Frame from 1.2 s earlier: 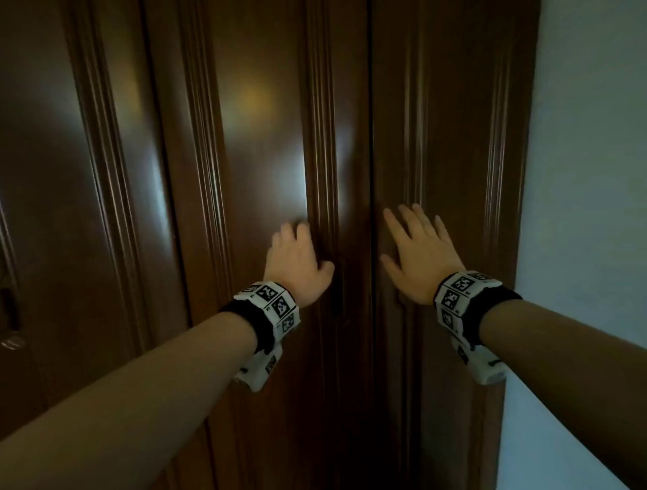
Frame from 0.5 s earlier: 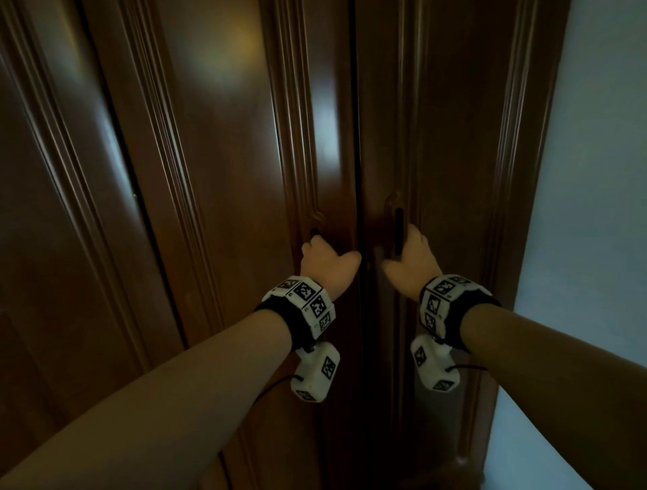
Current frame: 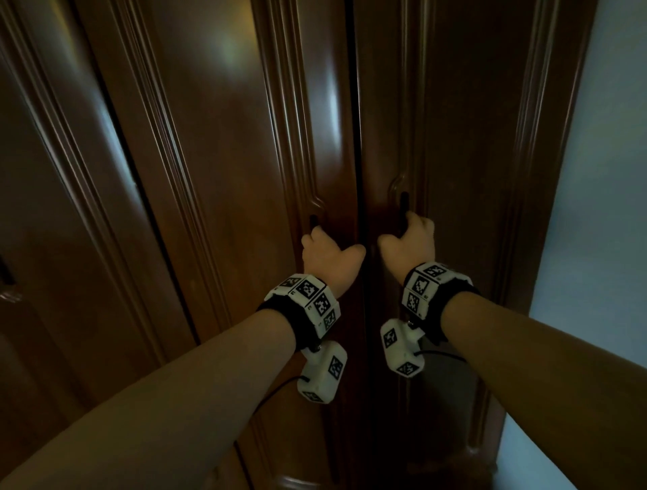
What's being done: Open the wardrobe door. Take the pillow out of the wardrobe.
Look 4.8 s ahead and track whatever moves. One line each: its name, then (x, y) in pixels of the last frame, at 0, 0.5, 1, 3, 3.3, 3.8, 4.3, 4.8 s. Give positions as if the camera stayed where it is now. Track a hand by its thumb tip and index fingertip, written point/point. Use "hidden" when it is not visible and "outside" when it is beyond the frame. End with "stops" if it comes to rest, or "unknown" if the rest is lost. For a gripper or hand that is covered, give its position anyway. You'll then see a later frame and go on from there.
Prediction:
dark wooden wardrobe door: (258, 202) (259, 199) (242, 225) (16, 268) stops
dark wooden wardrobe door: (457, 202) (462, 200) (475, 210) (577, 204) (593, 220) (611, 233) outside outside
left hand: (361, 246)/(318, 228) (354, 249)/(321, 225) (357, 245)/(303, 247) (247, 374)/(226, 323) (393, 448)/(376, 408) (494, 417)/(467, 372) (342, 288)/(332, 269) (306, 221)/(287, 200)
right hand: (383, 238)/(406, 215) (391, 239)/(403, 215) (399, 241)/(440, 224) (645, 299)/outside outside outside (466, 227)/(501, 175) (351, 205)/(358, 166)

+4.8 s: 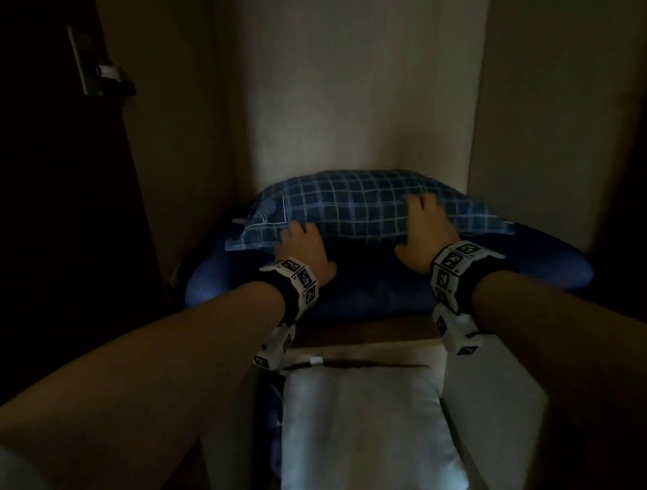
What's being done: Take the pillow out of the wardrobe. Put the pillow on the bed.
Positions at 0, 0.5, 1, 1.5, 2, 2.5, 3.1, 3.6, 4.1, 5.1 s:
blue plaid pillow: (364, 207) (358, 208) (364, 208) (443, 234) outside hidden hidden hidden hidden hidden
left hand: (334, 266)/(310, 236) (325, 252)/(310, 205) (314, 241)/(311, 240) (352, 255)/(350, 226) (507, 366)/(501, 384) unknown
right hand: (396, 250)/(407, 200) (391, 248)/(387, 194) (396, 229)/(397, 236) (483, 252)/(482, 243) outside unknown

